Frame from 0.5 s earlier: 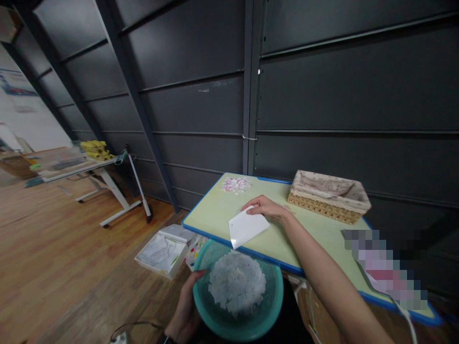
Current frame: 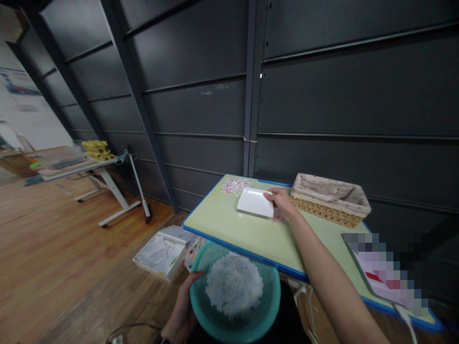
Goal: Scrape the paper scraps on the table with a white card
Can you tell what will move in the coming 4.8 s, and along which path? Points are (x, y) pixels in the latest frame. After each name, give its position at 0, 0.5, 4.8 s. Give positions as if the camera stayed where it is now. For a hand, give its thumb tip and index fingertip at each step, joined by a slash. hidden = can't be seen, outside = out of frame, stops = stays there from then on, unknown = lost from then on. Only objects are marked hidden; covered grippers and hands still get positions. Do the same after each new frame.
white card: (255, 203) (250, 217) (238, 199)
teal plastic basin of shredded paper: (235, 290) (232, 288) (226, 284)
left hand: (207, 274)/(209, 278) (205, 272)/(205, 275) (201, 282)/(204, 282)
right hand: (264, 195)/(265, 196) (254, 208)/(256, 210) (245, 201)/(245, 200)

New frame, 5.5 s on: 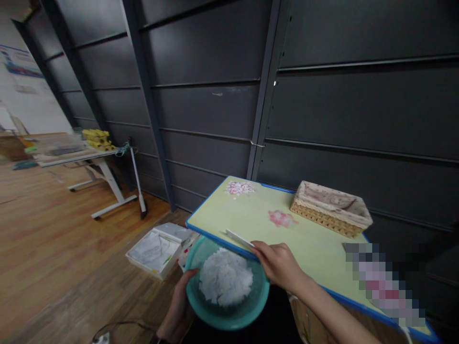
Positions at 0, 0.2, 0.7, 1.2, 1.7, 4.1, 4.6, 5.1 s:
white card: (240, 239) (241, 244) (242, 242) (241, 193) (239, 216) (262, 200) (255, 197) (241, 219)
right hand: (256, 252)/(250, 248) (260, 257)/(252, 250) (260, 255)/(254, 248) (249, 195)/(248, 192) (255, 224)/(249, 219) (275, 201)/(274, 203) (269, 196)/(266, 199) (260, 218)/(255, 221)

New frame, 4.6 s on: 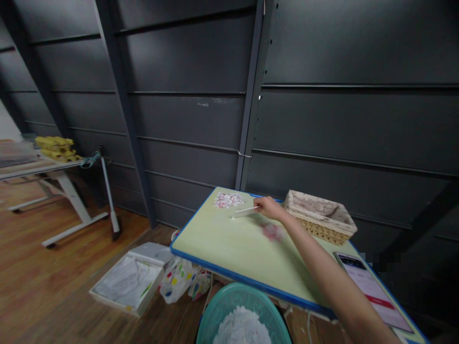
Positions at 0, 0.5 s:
white card: (246, 210) (234, 238)
right hand: (260, 209)/(257, 213) (254, 236)/(249, 239)

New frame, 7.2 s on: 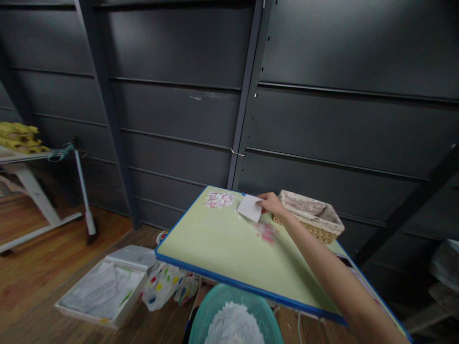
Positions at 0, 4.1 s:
white card: (250, 207) (239, 231)
right hand: (258, 206)/(253, 202) (254, 233)/(246, 225)

